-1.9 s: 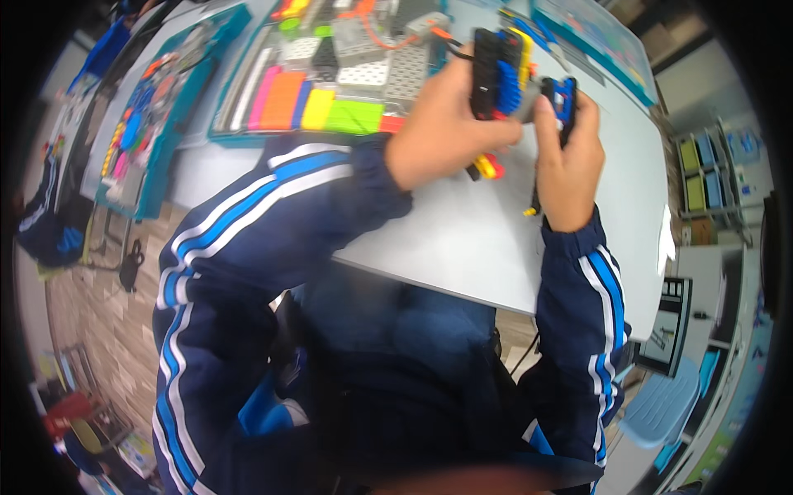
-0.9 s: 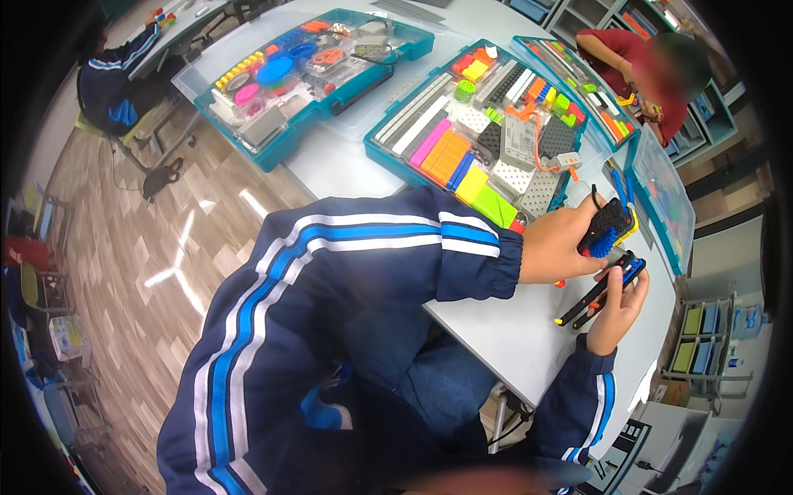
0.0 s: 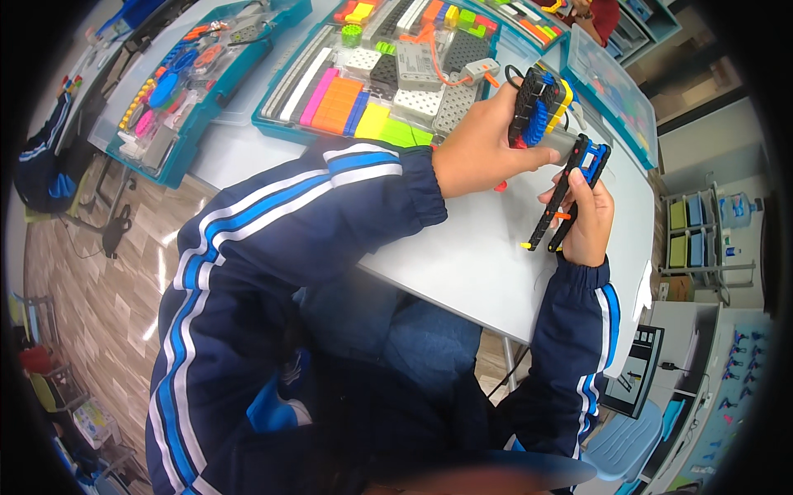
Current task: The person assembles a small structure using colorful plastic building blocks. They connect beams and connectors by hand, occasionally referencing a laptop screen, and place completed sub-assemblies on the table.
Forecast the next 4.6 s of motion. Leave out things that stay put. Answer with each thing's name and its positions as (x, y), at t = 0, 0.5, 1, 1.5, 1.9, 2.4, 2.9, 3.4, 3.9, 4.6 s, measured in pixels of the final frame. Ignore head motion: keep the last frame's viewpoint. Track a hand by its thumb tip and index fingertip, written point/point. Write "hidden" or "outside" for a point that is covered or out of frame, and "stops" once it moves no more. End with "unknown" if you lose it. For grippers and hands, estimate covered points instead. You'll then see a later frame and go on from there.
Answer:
motorized block assembly with black beams and blue gear: (558, 139) (556, 138) (554, 137) (554, 138) (552, 138) (550, 142) (551, 142) (554, 155) (554, 153) (549, 130)
left hand: (557, 164)/(538, 107) (557, 161)/(537, 102) (555, 163)/(536, 104) (553, 163)/(536, 101) (555, 164)/(547, 134) (551, 164)/(558, 142) (555, 169)/(534, 116) (548, 179)/(544, 112) (545, 180)/(542, 114) (555, 163)/(544, 99)
right hand: (573, 171)/(558, 174) (574, 171)/(557, 175) (572, 169)/(555, 171) (572, 168)/(554, 176) (599, 193)/(561, 177) (624, 235)/(551, 181) (614, 173)/(551, 171) (595, 163)/(559, 179) (595, 163)/(559, 177) (597, 165)/(612, 149)

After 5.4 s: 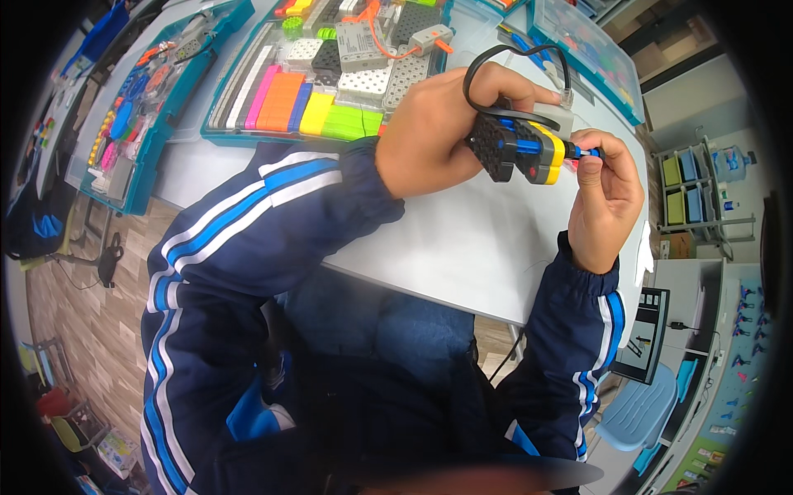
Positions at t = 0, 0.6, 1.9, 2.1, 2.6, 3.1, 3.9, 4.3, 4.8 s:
motorized block assembly with black beams and blue gear: (533, 142) (533, 141) (535, 142) (535, 140) (535, 121) (527, 108) (524, 112) (523, 118) (525, 126)
left hand: (519, 142)/(544, 99) (500, 127)/(512, 104) (490, 126)/(532, 95) (492, 120)/(527, 91) (517, 132)/(508, 87) (526, 132)/(506, 71) (531, 140)/(515, 72) (533, 136)/(513, 105) (533, 127)/(526, 123)
right hand: (583, 148)/(579, 138) (583, 147)/(576, 138) (584, 139)/(563, 136) (582, 137)/(561, 134) (594, 136)/(562, 139) (563, 159)/(543, 157) (554, 156)/(539, 153) (611, 142)/(555, 157) (563, 137)/(554, 120)

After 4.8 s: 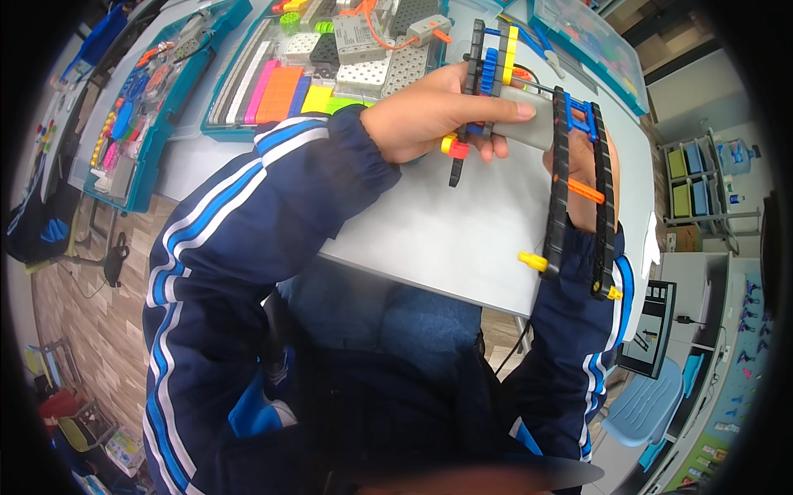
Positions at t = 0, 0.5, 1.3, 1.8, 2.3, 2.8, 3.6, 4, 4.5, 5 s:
motorized block assembly with black beams and blue gear: (527, 114) (549, 125) (627, 143) (538, 148) (546, 123) (541, 137) (536, 145) (557, 143) stops
left hand: (533, 114)/(527, 110) (536, 131)/(542, 107) (513, 81)/(521, 83) (489, 65)/(505, 69) (447, 33)/(454, 38) (479, 75)/(457, 71) (479, 84)/(477, 83) (485, 78)/(488, 77) (446, 35)/(438, 16) (415, 29)/(427, 20)
right hand: (565, 125)/(556, 107) (545, 126)/(540, 113) (639, 143)/(606, 110) (565, 128)/(537, 110) (565, 107)/(548, 110) (556, 122)/(545, 127) (564, 132)/(563, 136) (497, 84)/(494, 52) (509, 76)/(489, 68) (473, 92)/(455, 88)

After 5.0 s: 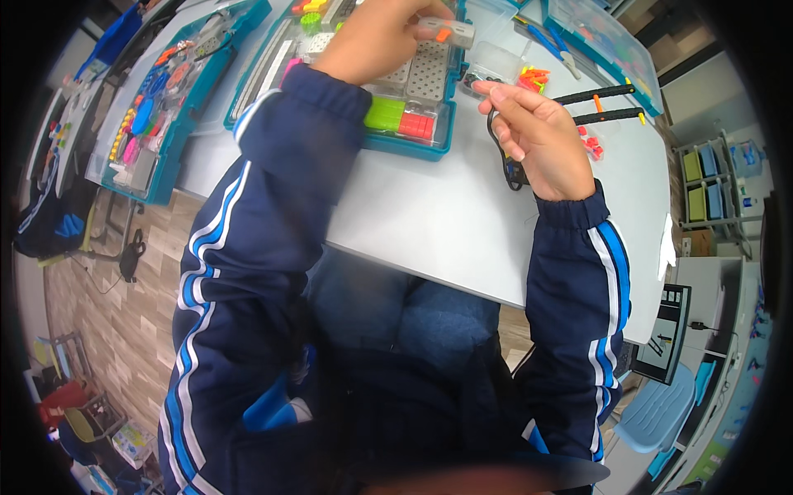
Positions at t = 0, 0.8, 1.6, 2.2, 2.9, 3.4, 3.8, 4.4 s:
gray switch box with orange lever and wire: (446, 32) (461, 78) (480, 81) (480, 82) (476, 71) (485, 78) (488, 85) (485, 76)
left hand: (435, 30)/(445, 21) (443, 62)/(464, 57) (457, 55)/(461, 61) (442, 64)/(462, 64) (442, 48)/(458, 48) (465, 62)/(472, 53) (469, 83)/(482, 68) (473, 89)/(483, 62)
right hand: (492, 91)/(474, 87) (473, 108)/(482, 104) (510, 97)/(515, 101) (508, 97)/(512, 96) (514, 83)/(504, 89) (527, 81)/(521, 83) stops

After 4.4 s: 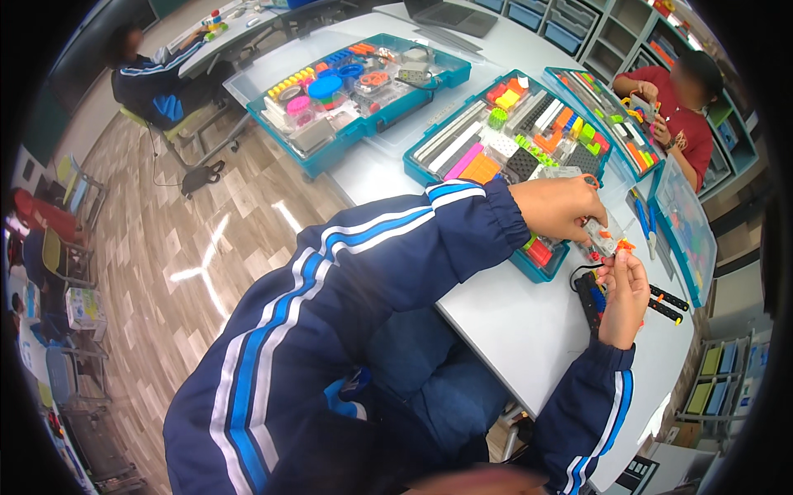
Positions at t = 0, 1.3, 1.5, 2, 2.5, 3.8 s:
right hand: (622, 253)/(616, 253) (614, 262)/(620, 256) (620, 255)/(618, 253) (611, 259)/(610, 261) (615, 261)/(623, 249) (537, 273)/(539, 260)

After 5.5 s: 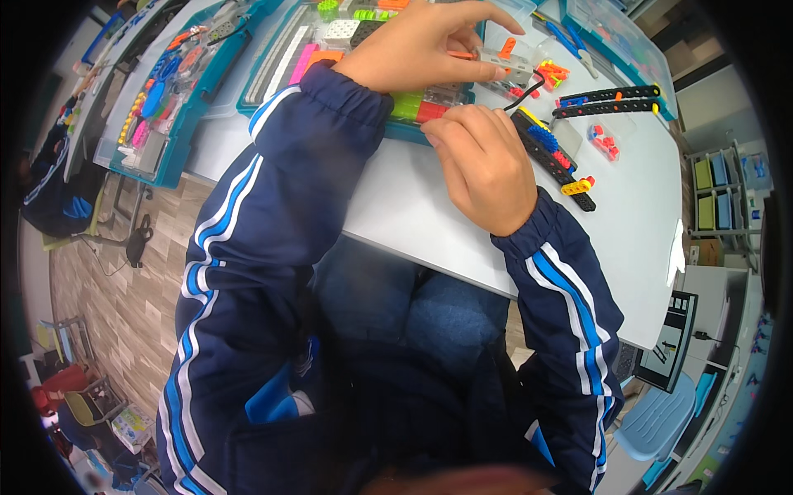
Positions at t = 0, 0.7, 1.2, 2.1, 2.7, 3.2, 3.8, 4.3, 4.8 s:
motorized block assembly with black beams and blue gear: (558, 136) (558, 136) (558, 136) (558, 136) (558, 136) (558, 136) (576, 129) (604, 114) (580, 140)
gray switch box with orange lever and wire: (506, 66) (499, 55) (493, 60) (477, 22) (467, 49) stops
left hand: (501, 72)/(512, 33) (474, 57)/(500, 40) (467, 54)/(500, 44) (456, 30)/(482, 8) (429, 28)/(471, 29) (503, 91)/(529, 109) (552, 140)/(531, 66) (592, 130)/(548, 71) (572, 139)/(556, 112)
right hand: (446, 145)/(436, 130) (527, 73)/(517, 85) (526, 72)/(511, 90) (522, 76)/(512, 85) (543, 73)/(539, 65) (642, 97)/(652, 83) (591, 104)/(603, 83) (627, 113)/(663, 115) (598, 179)/(642, 164)

